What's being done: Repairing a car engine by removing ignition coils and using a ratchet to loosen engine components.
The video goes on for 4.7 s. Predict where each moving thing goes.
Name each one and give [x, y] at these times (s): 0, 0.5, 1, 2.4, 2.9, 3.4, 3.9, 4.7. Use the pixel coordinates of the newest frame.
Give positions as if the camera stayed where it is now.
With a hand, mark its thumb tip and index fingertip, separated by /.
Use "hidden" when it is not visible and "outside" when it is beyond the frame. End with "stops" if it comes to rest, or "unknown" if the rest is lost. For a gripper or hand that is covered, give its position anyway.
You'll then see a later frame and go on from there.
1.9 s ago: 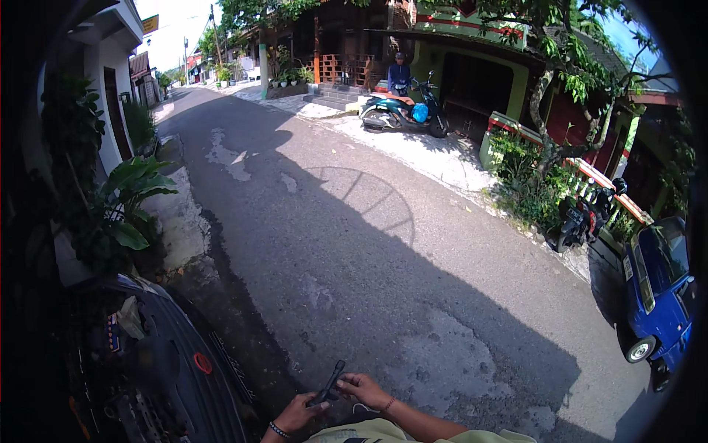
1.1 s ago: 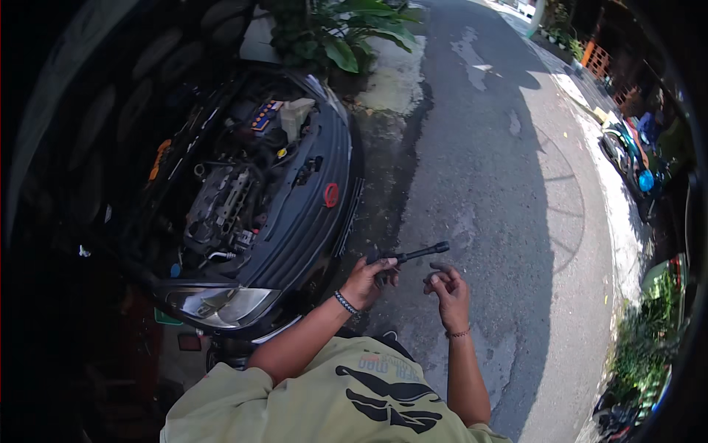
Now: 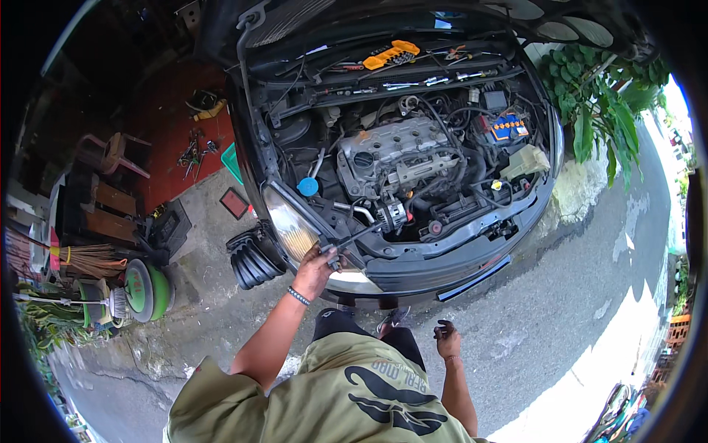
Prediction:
black ignition coil: [348, 240] [312, 261] [295, 369] [282, 363] [273, 378] [238, 384] [168, 320] [206, 176]
bunch of black ignition coils: hidden hidden hidden [348, 73] [371, 90] [314, 260] [226, 300] [227, 196]
left hand: [331, 246]/[337, 243] [308, 277]/[301, 269] [286, 379]/[290, 377] [273, 370]/[277, 369] [265, 385]/[269, 384] [231, 389]/[237, 386] [162, 321]/[165, 323] [201, 175]/[202, 179]
right hand: [436, 328]/[439, 323] [388, 169]/[389, 153] [344, 73]/[337, 62] [347, 88]/[351, 73] [373, 91]/[366, 88] [338, 267]/[340, 260] [249, 309]/[248, 304] [239, 206]/[240, 207]

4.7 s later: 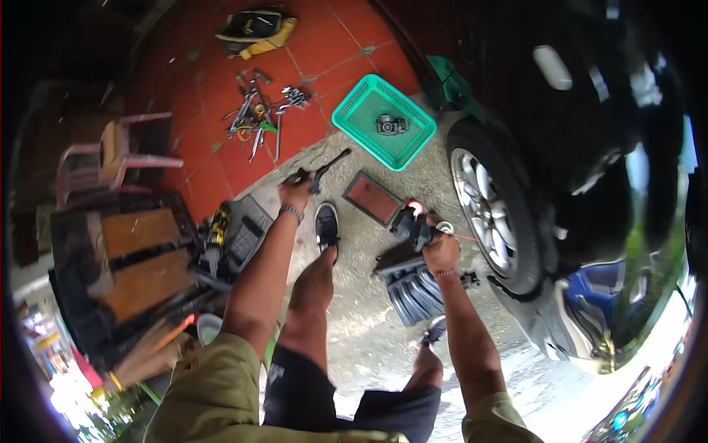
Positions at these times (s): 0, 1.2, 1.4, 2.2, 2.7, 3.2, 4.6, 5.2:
black ignition coil: [323, 169] [356, 108] [356, 108] hidden hidden hidden hidden hidden
bunch of black ignition coils: [414, 229] [345, 122] [368, 126] [371, 126] [371, 126] [371, 126] hidden hidden
left hand: [313, 171]/[309, 175] [253, 225]/[254, 228] [300, 242]/[303, 248] [303, 410]/[304, 404] [311, 351]/[307, 346] [369, 413]/[366, 407] [594, 375]/[597, 367] [559, 409]/[557, 406]
right hand: [429, 238]/[430, 238] [352, 137]/[362, 129] [360, 151]/[370, 136] [513, 387]/[516, 381] [444, 438]/[443, 434] [487, 427]/[486, 425] [671, 291]/[669, 289] unknown

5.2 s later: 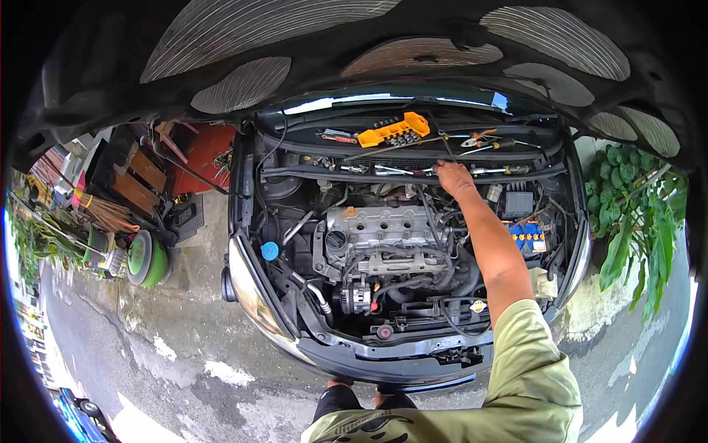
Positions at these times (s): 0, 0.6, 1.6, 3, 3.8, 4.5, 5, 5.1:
short chrome extension bar: hidden hidden [333, 314] [400, 315] [388, 329] [268, 403] hidden hidden
chrome socket with adapter: hidden [424, 170] [434, 170] [461, 287] [421, 335] [437, 257] [427, 166] [426, 165]
left hand: [281, 430]/[282, 427] [273, 388]/[272, 382] [335, 319]/[345, 326] [401, 321]/[408, 306] [388, 328]/[397, 325] [274, 403]/[275, 402] [280, 428]/[282, 427] [280, 426]/[282, 426]
right hand: [441, 171]/[437, 167] [437, 168]/[432, 160] [433, 170]/[447, 174] [483, 277]/[466, 266] [440, 314]/[435, 302] [436, 255]/[433, 257] [434, 168]/[434, 163] [432, 167]/[432, 160]

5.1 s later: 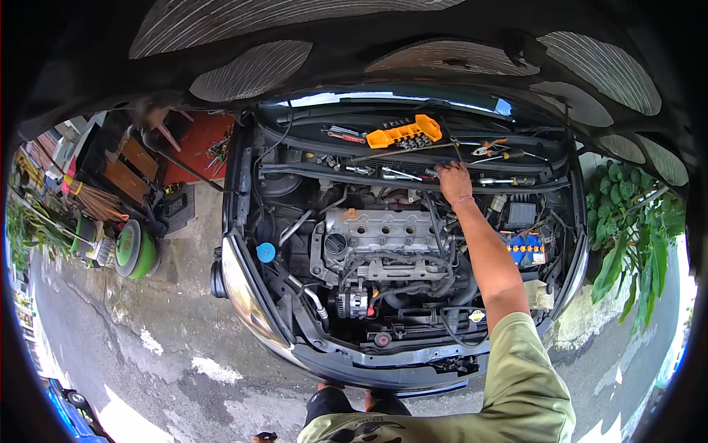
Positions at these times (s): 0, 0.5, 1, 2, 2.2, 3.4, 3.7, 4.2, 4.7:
short chrome extension bar: hidden hidden hidden hidden hidden [277, 419] [275, 414] [294, 335] [359, 334]
long chrome extension bar: hidden hidden [379, 138] [379, 138] [379, 138] [379, 138] [395, 145] [408, 250] [432, 363]
orange socket holder: [404, 132] [397, 129] [397, 124] [393, 124] [393, 124] [390, 127] stops
left hand: [272, 429]/[274, 430] [276, 435]/[277, 435] [276, 433]/[276, 432] [262, 420]/[266, 425] [266, 416]/[271, 423] [262, 407]/[273, 414] [264, 404]/[272, 410] [293, 336]/[301, 327] [365, 330]/[380, 323]
right hand: [439, 174]/[439, 167] [406, 143]/[406, 127] [393, 138]/[398, 127] [480, 172]/[483, 163] [432, 158]/[433, 153] [395, 143]/[405, 147] [410, 142]/[419, 145] [444, 234]/[441, 223] [457, 372]/[463, 358]

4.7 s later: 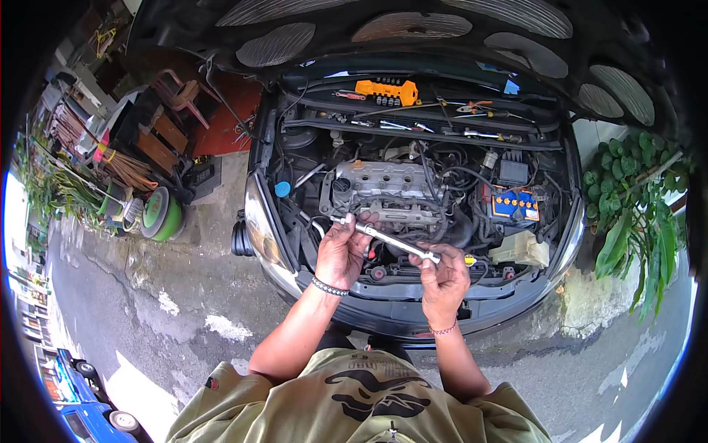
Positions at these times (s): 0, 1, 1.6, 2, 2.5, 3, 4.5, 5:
short chrome extension bar: [344, 221] [359, 256] hidden hidden hidden hidden [375, 291] [380, 290]
long chrome extension bar: [400, 244] [384, 256] [326, 300] [339, 287] [407, 270] [391, 301] [407, 310] [411, 309]
ratchet with yellow-black handle: [492, 136] [492, 136] [491, 139] [508, 123] [442, 301] [429, 333] [419, 348] [422, 347]
left hand: [348, 217]/[361, 215] [368, 251]/[360, 222] [329, 307]/[324, 320] [333, 285]/[339, 301] [403, 271]/[401, 276] [396, 308]/[396, 297] [353, 126]/[342, 119] [355, 130]/[347, 123]
right hand: [424, 258]/[431, 246] [386, 257]/[391, 254] [482, 140]/[481, 138] [501, 131]/[500, 121] [447, 271]/[431, 282] [432, 300]/[417, 322] [425, 333]/[428, 331] [424, 328]/[429, 329]

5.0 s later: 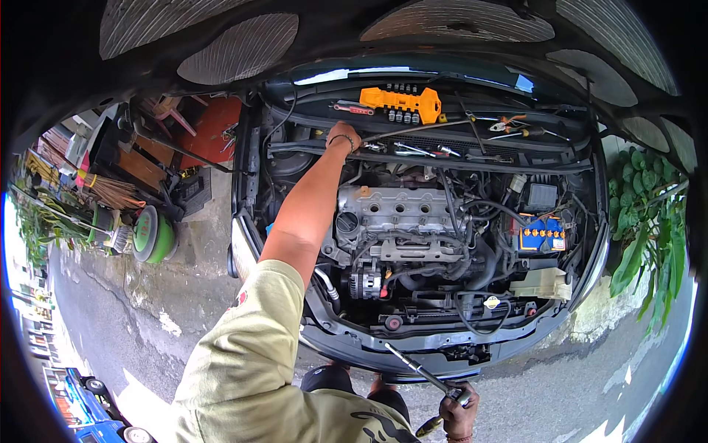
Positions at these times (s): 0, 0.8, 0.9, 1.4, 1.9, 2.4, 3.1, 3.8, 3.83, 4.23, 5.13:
short chrome extension bar: [398, 354] [404, 315] [404, 307] [404, 323] [391, 345] [385, 347] [384, 218] hidden hidden hidden hidden
long chrome extension bar: [434, 380] [441, 350] [441, 347] [432, 362] [408, 383] [393, 386] [404, 216] [376, 196] [376, 195] [375, 201] hidden
ratchet with yellow-black handle: [444, 414] [449, 412] [451, 414] outside outside outside [411, 278] [362, 215] [362, 214] [369, 220] [380, 219]
spark plug socket: [374, 146] [343, 220] [361, 246] [388, 282] [381, 307] [378, 308] [372, 217] hidden hidden hidden hidden
left hand: [357, 146]/[348, 137] [340, 200]/[344, 202] [354, 226]/[363, 232] [375, 262]/[379, 264] [374, 272]/[381, 275] [369, 272]/[375, 273] [378, 222]/[379, 213] [378, 206]/[376, 203] [377, 207]/[375, 204] [375, 207]/[377, 200] [378, 200]/[377, 195]
right hand: [446, 396]/[451, 393] [455, 385]/[463, 359] [451, 384]/[462, 355] [429, 406]/[446, 384] [424, 429]/[406, 416] [390, 417]/[391, 405] [401, 232]/[411, 233] [378, 179]/[370, 180] [376, 180]/[371, 180] [374, 193]/[375, 194] [401, 247]/[401, 219]

